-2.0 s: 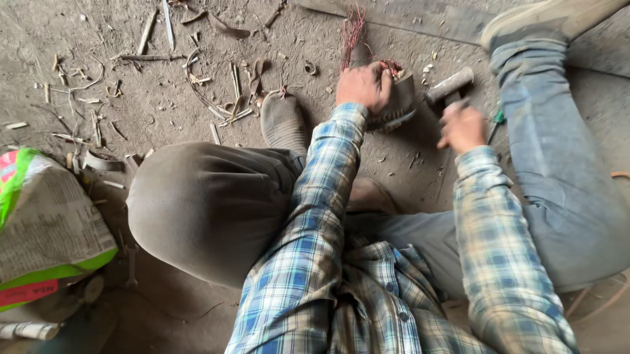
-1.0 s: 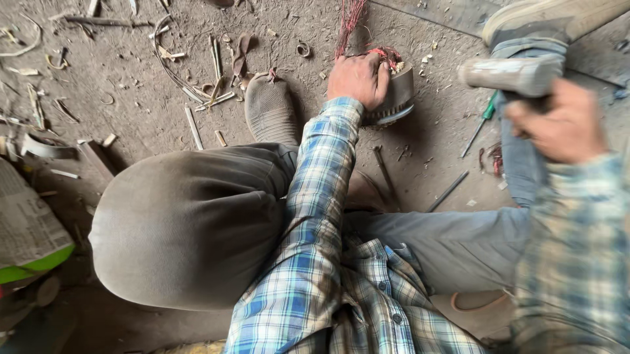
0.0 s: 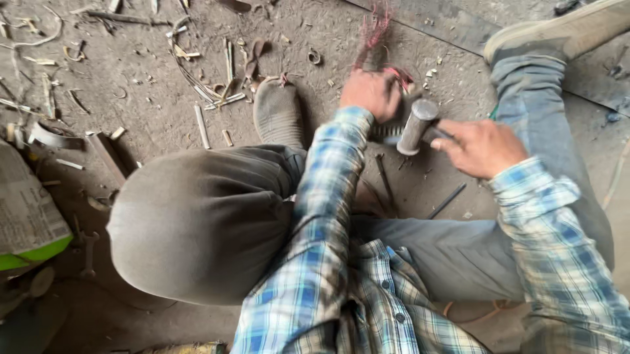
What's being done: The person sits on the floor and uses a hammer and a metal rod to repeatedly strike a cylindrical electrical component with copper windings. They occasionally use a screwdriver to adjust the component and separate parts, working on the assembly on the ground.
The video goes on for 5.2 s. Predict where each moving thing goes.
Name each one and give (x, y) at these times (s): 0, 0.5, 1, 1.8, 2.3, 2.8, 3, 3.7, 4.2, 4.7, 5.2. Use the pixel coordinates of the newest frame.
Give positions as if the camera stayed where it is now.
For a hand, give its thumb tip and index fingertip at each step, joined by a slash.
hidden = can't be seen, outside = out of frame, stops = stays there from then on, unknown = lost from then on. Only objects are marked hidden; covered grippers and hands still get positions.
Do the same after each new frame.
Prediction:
metal hammer: (423, 129) (419, 137) (437, 130) (431, 142) (465, 139) (496, 114) (404, 140) (418, 141) (408, 147) (405, 145) (480, 131)
motor stator with copper windings: (394, 108) (388, 121) (386, 113) (381, 120) (359, 117) (361, 123) (358, 128) (356, 123) (358, 137) (356, 133) (366, 133)
left hand: (395, 90)/(390, 82) (395, 101)/(391, 89) (380, 98)/(382, 87) (372, 96)/(370, 88) (352, 72)/(333, 65) (357, 89)/(344, 89) (362, 94)/(350, 89) (347, 99)/(340, 87) (354, 112)/(350, 103) (348, 113)/(346, 100) (360, 108)/(353, 102)
right hand: (437, 141)/(442, 126) (427, 150)/(434, 139) (446, 143)/(448, 131) (432, 155)/(438, 143) (454, 150)/(466, 140) (469, 141)/(469, 140) (409, 148)/(413, 138) (422, 150)/(426, 135) (411, 152)/(414, 138) (417, 150)/(425, 146) (473, 147)/(484, 130)

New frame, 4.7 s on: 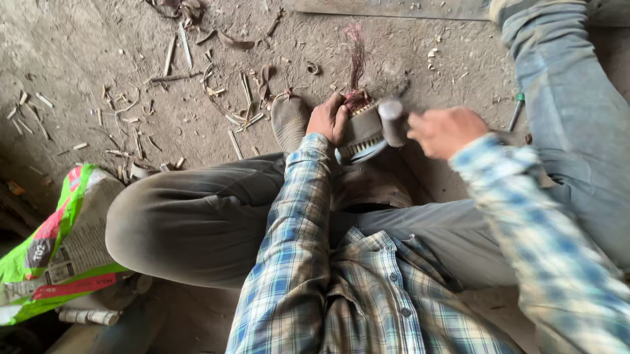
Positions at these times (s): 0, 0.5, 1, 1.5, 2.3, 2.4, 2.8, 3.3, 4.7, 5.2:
metal hammer: (397, 123) (452, 87) (406, 146) (453, 100) (462, 80) (519, 37) (426, 78) (433, 106) (393, 105) (410, 98)
motor stator with copper windings: (361, 126) (374, 125) (384, 129) (378, 94) (399, 73) (401, 74) (397, 81) (406, 86) (371, 95) (383, 82)
left hand: (349, 108)/(347, 98) (361, 102)/(356, 98) (380, 107)/(374, 91) (386, 57)/(365, 52) (402, 52)/(375, 55) (400, 48)/(379, 56) (408, 54)/(387, 58) (418, 63)/(393, 68) (364, 67)/(357, 67) (373, 65)/(366, 67)
right hand: (419, 128)/(428, 123) (462, 108)/(470, 88) (422, 153)/(425, 139) (456, 118)/(472, 99) (475, 102)/(492, 93) (514, 80)/(530, 76) (443, 89)/(450, 72) (444, 118)/(452, 107) (410, 111)/(415, 99) (429, 111)/(434, 97)

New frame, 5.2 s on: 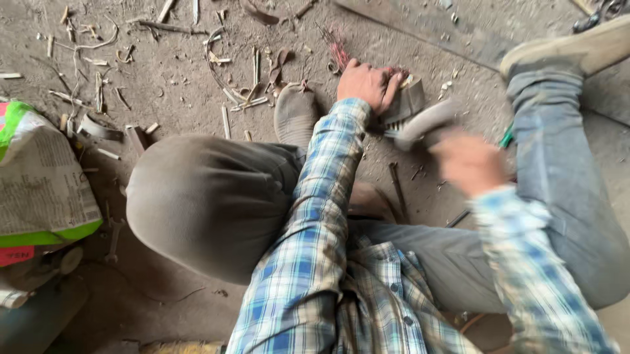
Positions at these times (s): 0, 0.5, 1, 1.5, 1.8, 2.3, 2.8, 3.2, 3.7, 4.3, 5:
metal hammer: (431, 128) (522, 129) (480, 120) (413, 138) (576, 83) (574, 102) (463, 143) (519, 147) (492, 142) (495, 143) (548, 121)
motor stator with copper windings: (402, 102) (398, 107) (379, 109) (391, 111) (399, 113) (408, 118) (415, 122) (424, 112) (401, 121) (418, 131) (390, 119)
left hand: (400, 83)/(388, 82) (407, 70)/(386, 85) (388, 81)/(368, 77) (403, 85)/(387, 81) (406, 83)/(392, 89) (418, 99)/(411, 93) (424, 95)/(412, 92) (465, 71)/(450, 53) (398, 108)/(395, 70) (439, 115)/(414, 106) (409, 92)/(382, 87)
right hand: (446, 146)/(454, 134) (514, 148)/(514, 139) (484, 136)/(486, 127) (427, 147)/(432, 135) (520, 129)/(524, 116) (537, 149)/(540, 135) (467, 162)/(477, 149) (511, 164)/(514, 154) (490, 161)/(498, 145) (492, 163)/(500, 151) (519, 144)/(508, 152)

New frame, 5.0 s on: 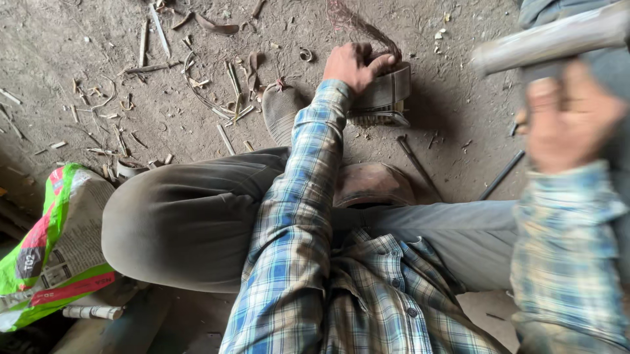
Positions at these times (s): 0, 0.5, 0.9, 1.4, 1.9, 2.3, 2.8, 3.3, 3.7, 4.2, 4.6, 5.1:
metal hammer: (551, 51) (600, 33) (445, 111) (413, 132) (476, 101) (569, 30) (582, 24) (518, 62) (409, 129) (424, 121) (455, 107) (463, 98)
motor stator with copper windings: (382, 91) (386, 98) (386, 106) (381, 114) (376, 80) (376, 90) (385, 96) (389, 99) (387, 111) (392, 103) (378, 86) (384, 76)
left hand: (392, 58)/(366, 59) (399, 73)/(377, 69) (394, 79)/(372, 73) (394, 91)/(374, 86) (384, 40)/(358, 47) (381, 51)/(363, 55) (385, 67)/(374, 64) (391, 81)/(380, 69) (393, 90)/(384, 77) (397, 87)/(385, 83) (378, 55)/(368, 53) (367, 45)/(359, 45)
right hand: (516, 90)/(512, 100) (575, 79)/(556, 98) (457, 125)/(466, 113) (427, 142)/(434, 127) (480, 117)/(484, 115) (537, 70)/(526, 78) (549, 85)/(550, 70) (509, 107)/(510, 95) (419, 137)/(427, 124) (451, 129)/(453, 124) (458, 131)/(470, 111) (473, 120)/(489, 102)

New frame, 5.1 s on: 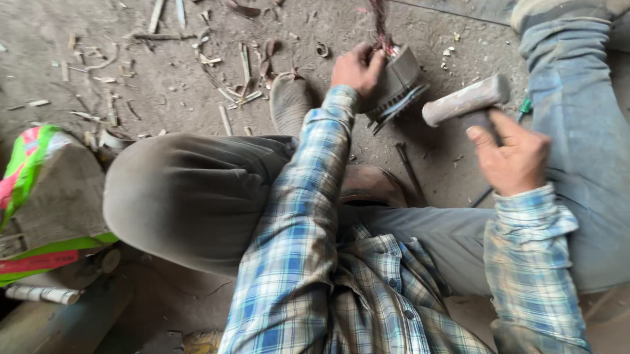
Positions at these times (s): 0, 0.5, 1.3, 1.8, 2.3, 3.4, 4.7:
metal hammer: (470, 107) (433, 105) (477, 95) (425, 132) (428, 114) (421, 119) (447, 125)
motor stator with copper windings: (394, 82) (387, 96) (398, 97) (390, 111) (390, 96) (391, 103) (395, 107)
left hand: (383, 49)/(374, 49) (390, 59)/(383, 53) (397, 65)/(390, 61) (401, 80)/(393, 71) (395, 71)/(384, 66) (406, 70)/(391, 64) (411, 73)/(391, 71)
right hand: (477, 129)/(492, 114) (448, 116)/(455, 104) (494, 120)/(506, 106) (434, 141)/(442, 127) (442, 125)/(455, 127) (436, 133)/(441, 120) (455, 143)/(467, 129)

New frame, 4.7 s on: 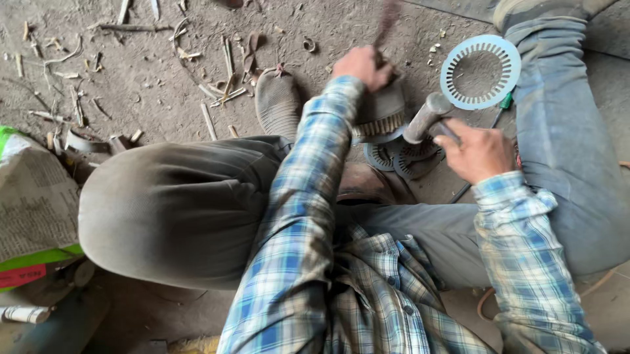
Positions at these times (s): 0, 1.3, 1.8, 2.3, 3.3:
metal hammer: (430, 121) (407, 129) (382, 154) (425, 88) (445, 13)
motor stator with copper windings: (379, 103) (355, 125) (348, 124) (336, 86) (330, 64)
bent pale blue slotted ring: (386, 135) (350, 156) (327, 158) (360, 127) (379, 80)
left hand: (395, 69)/(375, 67) (369, 89)/(344, 86) (360, 93)/(334, 96) (325, 48)/(303, 65) (304, 20)/(292, 50)
right hand: (439, 138)/(449, 124) (414, 142)/(420, 134) (398, 163)/(399, 155) (428, 109)/(439, 86) (359, 99)/(359, 99)

